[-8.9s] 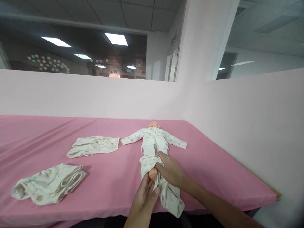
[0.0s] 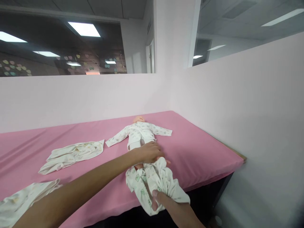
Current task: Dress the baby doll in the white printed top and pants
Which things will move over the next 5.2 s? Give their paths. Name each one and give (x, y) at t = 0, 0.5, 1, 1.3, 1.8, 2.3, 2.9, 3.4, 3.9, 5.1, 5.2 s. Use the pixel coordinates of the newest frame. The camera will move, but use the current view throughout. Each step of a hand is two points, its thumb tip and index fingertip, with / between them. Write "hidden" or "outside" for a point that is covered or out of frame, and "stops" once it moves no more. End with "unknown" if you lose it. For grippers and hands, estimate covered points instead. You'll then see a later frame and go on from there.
white printed baby pants: (154, 182) (157, 177) (155, 170) (157, 170) (160, 164) (149, 167) (145, 166) (144, 159) (144, 155) stops
left hand: (156, 157)/(161, 160) (160, 160)/(156, 156) unknown
right hand: (156, 191)/(160, 201) (171, 160)/(172, 160) (161, 153)/(161, 151) (161, 150)/(157, 151) (158, 152)/(157, 154) unknown

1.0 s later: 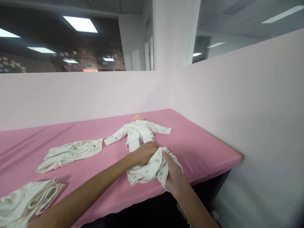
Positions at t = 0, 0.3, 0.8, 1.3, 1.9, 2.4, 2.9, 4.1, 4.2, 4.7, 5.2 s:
white printed baby pants: (154, 168) (156, 168) (159, 162) (148, 165) (144, 164) (143, 157) (143, 154) (143, 152) stops

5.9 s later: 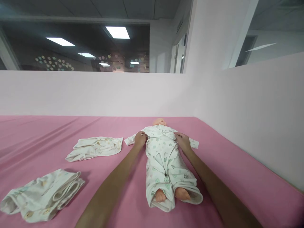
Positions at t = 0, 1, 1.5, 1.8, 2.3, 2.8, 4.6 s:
white printed baby pants: (166, 166) (168, 169) (168, 170) (167, 174) (169, 170) (169, 171) (164, 173)
left hand: (146, 135)/(147, 136) (149, 129)/(154, 131) (153, 130)/(155, 130) (151, 128)/(156, 132) (148, 127)/(156, 129) (148, 128)/(155, 128) unknown
right hand: (175, 136)/(174, 133) (170, 137)/(173, 134) (164, 136)/(165, 135) (150, 139)/(150, 141) (153, 132)/(154, 134) (158, 127)/(158, 132) (176, 143)/(177, 144)

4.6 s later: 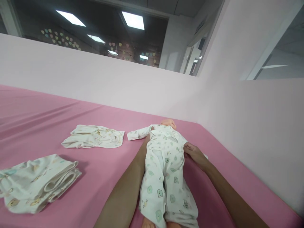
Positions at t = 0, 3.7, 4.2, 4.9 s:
white printed baby pants: (165, 177) (163, 179) (165, 185) (165, 185)
baby doll: hidden hidden (166, 145) (180, 152)
white printed baby top: (164, 135) (162, 131) (165, 132) (175, 136)
right hand: (182, 148)/(183, 149) (165, 131)/(165, 134) (176, 134)/(174, 133) (192, 146)/(189, 146)

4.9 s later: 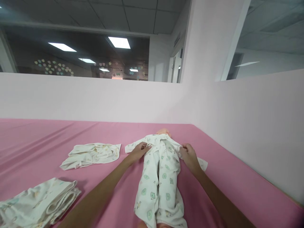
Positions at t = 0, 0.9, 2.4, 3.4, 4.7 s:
white printed baby top: (160, 141) (162, 146) (156, 147) (158, 148) (160, 148)
left hand: (150, 146)/(149, 148) (142, 154)/(141, 157) (148, 148)/(148, 155) (149, 153)/(147, 156) (149, 152)/(147, 156)
right hand: (181, 147)/(180, 147) (186, 166)/(188, 172) (162, 137)/(161, 137) (169, 135)/(168, 138) (171, 139)/(170, 143)

